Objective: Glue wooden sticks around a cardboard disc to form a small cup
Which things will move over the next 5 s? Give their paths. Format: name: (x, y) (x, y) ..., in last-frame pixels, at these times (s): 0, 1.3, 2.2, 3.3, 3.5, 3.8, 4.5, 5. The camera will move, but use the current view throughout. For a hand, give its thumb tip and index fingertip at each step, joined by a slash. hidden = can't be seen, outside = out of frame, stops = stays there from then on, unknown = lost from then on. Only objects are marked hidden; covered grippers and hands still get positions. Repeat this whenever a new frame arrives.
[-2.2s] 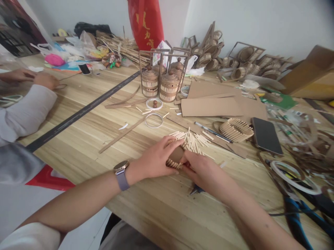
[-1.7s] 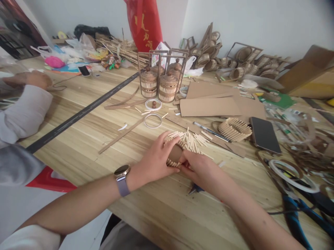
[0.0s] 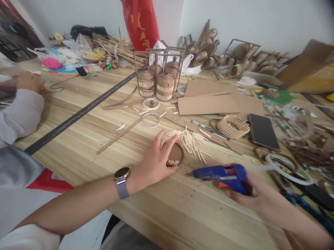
blue hot glue gun: hidden (212, 180) (211, 179) (219, 184) stops
short wooden stick: hidden hidden hidden hidden hidden hidden (196, 150) (183, 164)

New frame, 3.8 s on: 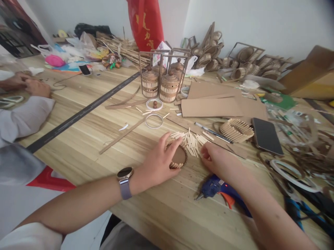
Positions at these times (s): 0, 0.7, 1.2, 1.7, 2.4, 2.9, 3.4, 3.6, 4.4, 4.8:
blue hot glue gun: (221, 188) (221, 188) (221, 188) (221, 188) (221, 188) (221, 188) (221, 188) (222, 185) (226, 181) (218, 183)
short wooden stick: hidden (199, 152) (186, 166) (183, 166) (182, 166) (182, 166) hidden hidden hidden hidden
right hand: (207, 157)/(203, 156) (203, 155)/(197, 153) (191, 164)/(190, 168) (187, 166)/(186, 170) (186, 165)/(186, 170) (187, 164)/(184, 168) (230, 188)/(239, 194) (230, 202)/(235, 199) (212, 186)/(209, 181) (208, 187)/(208, 187)

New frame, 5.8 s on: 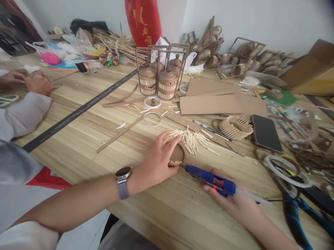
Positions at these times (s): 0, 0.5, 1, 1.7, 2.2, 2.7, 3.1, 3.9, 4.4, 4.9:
blue hot glue gun: (213, 181) (213, 181) (213, 182) (223, 184) (205, 189) stops
short wooden stick: hidden hidden hidden hidden (207, 149) (206, 151) (188, 163) (182, 164) stops
right hand: (204, 184)/(208, 188) (204, 183)/(209, 189) (203, 183)/(210, 190) (227, 173)/(237, 188) (212, 151)/(209, 151) (209, 152)/(207, 154) (193, 161)/(190, 165) (184, 163)/(182, 167) stops

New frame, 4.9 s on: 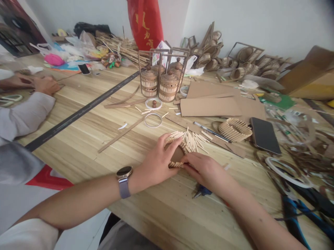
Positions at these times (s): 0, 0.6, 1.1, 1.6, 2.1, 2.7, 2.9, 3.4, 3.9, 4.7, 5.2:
blue hot glue gun: (205, 190) (205, 190) (220, 184) (224, 174) (222, 178) (214, 181) (214, 181) (214, 182) (213, 181) (228, 175) (206, 189)
right hand: (184, 163)/(182, 168) (194, 164)/(189, 162) (232, 193)/(235, 192) (231, 186)/(228, 177) (208, 183)/(206, 180) (206, 183)/(210, 190) (205, 183)/(210, 189) (204, 183)/(212, 191) (203, 183)/(213, 191) (221, 179)/(218, 190) (223, 164)/(229, 167)

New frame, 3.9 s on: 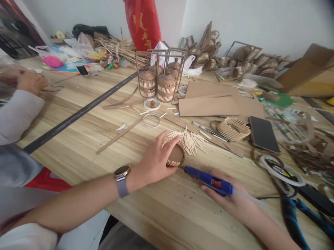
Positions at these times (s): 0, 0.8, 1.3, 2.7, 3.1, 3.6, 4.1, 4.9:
blue hot glue gun: (211, 181) (226, 175) (204, 189) stops
right hand: (202, 183)/(211, 190) (219, 179)/(216, 190) (222, 163)/(228, 167) (186, 166)/(184, 170) (184, 165)/(184, 171) (182, 164)/(183, 171) (181, 165)/(183, 171) (184, 165)/(180, 167)

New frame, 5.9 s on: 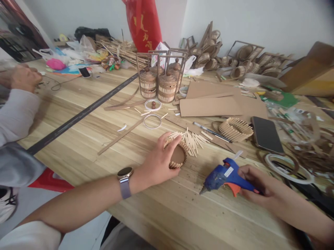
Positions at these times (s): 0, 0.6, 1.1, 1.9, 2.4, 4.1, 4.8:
blue hot glue gun: (228, 176) (224, 181) (217, 182) (215, 183) (215, 183) (223, 190) (222, 188)
right hand: (238, 183)/(235, 179) (211, 187)/(207, 182) (207, 187)/(207, 181) (205, 186)/(206, 183) (204, 187)/(207, 187) (222, 181)/(228, 190) (204, 147)/(199, 144)

